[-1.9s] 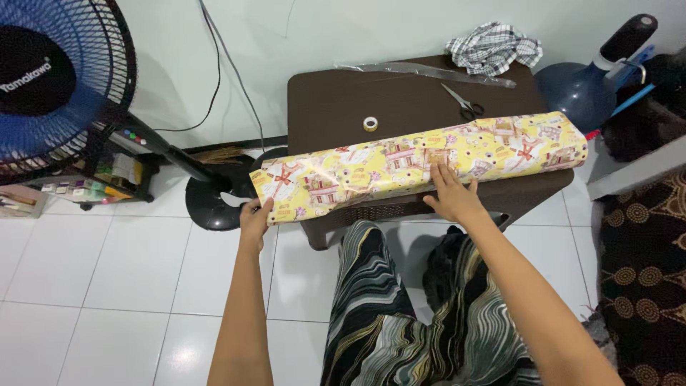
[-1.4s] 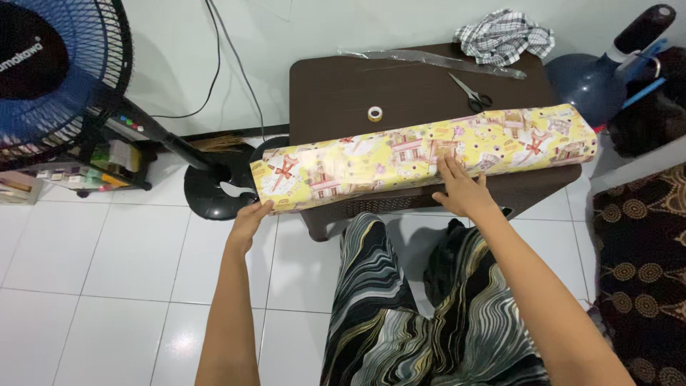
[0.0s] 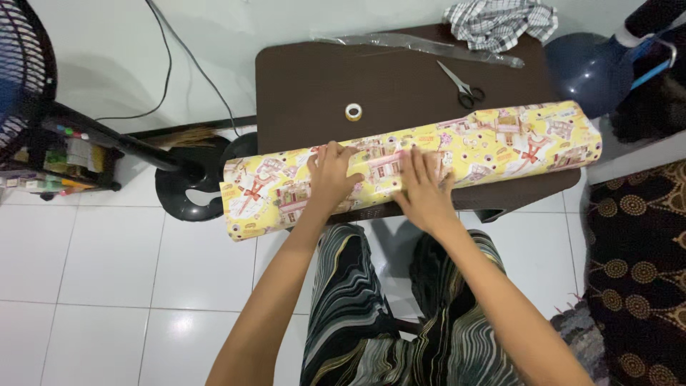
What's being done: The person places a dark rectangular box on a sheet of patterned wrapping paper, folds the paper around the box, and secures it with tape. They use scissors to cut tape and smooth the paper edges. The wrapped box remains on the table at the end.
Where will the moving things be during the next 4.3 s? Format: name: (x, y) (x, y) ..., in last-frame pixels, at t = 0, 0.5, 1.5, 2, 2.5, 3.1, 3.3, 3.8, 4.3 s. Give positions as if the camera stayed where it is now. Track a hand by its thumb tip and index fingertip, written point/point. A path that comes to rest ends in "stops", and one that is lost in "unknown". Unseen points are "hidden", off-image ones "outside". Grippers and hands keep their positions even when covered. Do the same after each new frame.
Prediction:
yellow patterned wrapping paper around a long box: (412, 167) (410, 165) (412, 153) (411, 154) (412, 155) (409, 158) (412, 159) (412, 161) (416, 162)
left hand: (362, 178)/(354, 152) (364, 163)/(359, 157) (354, 142)/(350, 137) (353, 146)/(352, 137) (394, 148)/(373, 126) (390, 149)/(371, 129) (390, 149)/(371, 130) (390, 152)/(372, 129) (394, 162)/(385, 135)
right hand: (394, 192)/(407, 151) (426, 152)/(427, 142) (398, 126)/(400, 128) (398, 124)/(400, 126) (398, 129)/(411, 111) (390, 131)/(404, 115) (394, 127)/(404, 114) (424, 134)/(431, 115) (409, 153)/(414, 129)

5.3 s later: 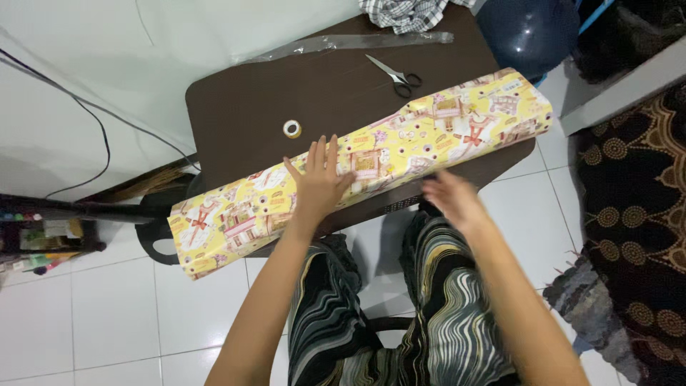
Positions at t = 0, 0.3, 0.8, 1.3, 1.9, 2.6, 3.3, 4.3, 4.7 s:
yellow patterned wrapping paper around a long box: (367, 167) (378, 170) (375, 181) (383, 183) (386, 183) (382, 179) (384, 181) (383, 186) (389, 187)
left hand: (356, 176)/(333, 138) (362, 181)/(341, 136) (353, 198)/(345, 153) (404, 173)/(389, 132) (457, 136)/(441, 125) (449, 154)/(430, 112) (448, 151)/(431, 136) (441, 146)/(431, 138) (449, 148)/(444, 129)
right hand: (444, 172)/(435, 172) (399, 178)/(416, 179) (483, 170)/(518, 165) (454, 190)/(491, 181) (441, 200)/(488, 184) (527, 123)/(531, 132) (551, 114)/(541, 117) (526, 165)/(560, 130) (515, 170)/(520, 127)

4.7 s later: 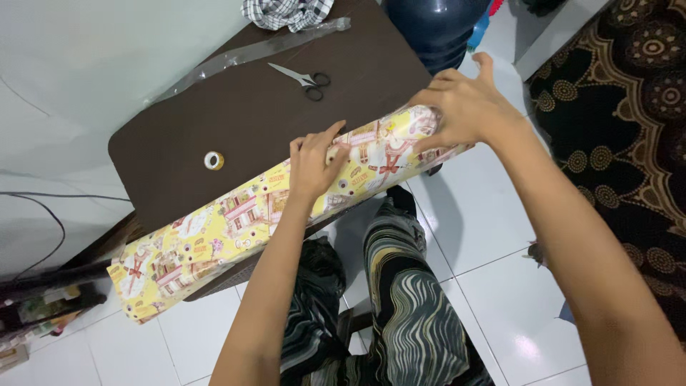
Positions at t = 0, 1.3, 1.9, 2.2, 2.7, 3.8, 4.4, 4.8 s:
left hand: (348, 147)/(341, 127) (356, 141)/(338, 157) (359, 143)/(341, 160) (358, 144)/(341, 162) (355, 146)/(343, 154) (352, 138)/(341, 121) (352, 167)/(317, 125) (352, 167)/(318, 128)
right hand: (421, 155)/(418, 106) (400, 151)/(419, 139) (375, 151)/(392, 148) (409, 126)/(423, 131) (422, 129)/(424, 116) (461, 116)/(469, 87) (452, 85)/(466, 56) (459, 84)/(476, 58)

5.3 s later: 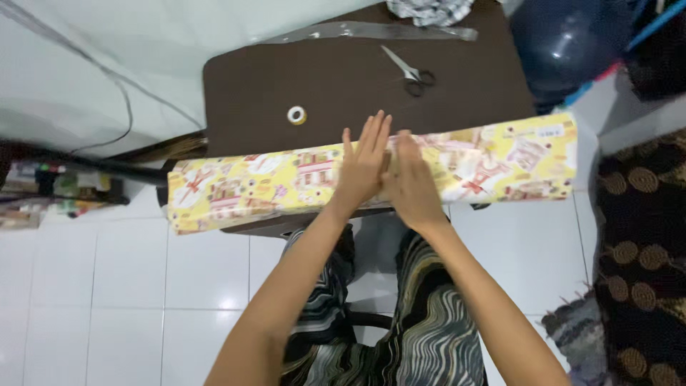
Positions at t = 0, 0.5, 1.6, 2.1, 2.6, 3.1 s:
yellow patterned wrapping paper around a long box: (373, 174) (366, 178) (346, 177) stops
left hand: (386, 158)/(384, 118) (317, 160)/(306, 137) (290, 154)/(295, 139) (277, 159)/(278, 139) stops
right hand: (383, 173)/(398, 136) (341, 177)/(349, 146) (322, 186)/(332, 154) (302, 186)/(313, 153) (318, 183)/(337, 150) (320, 183)/(338, 151)

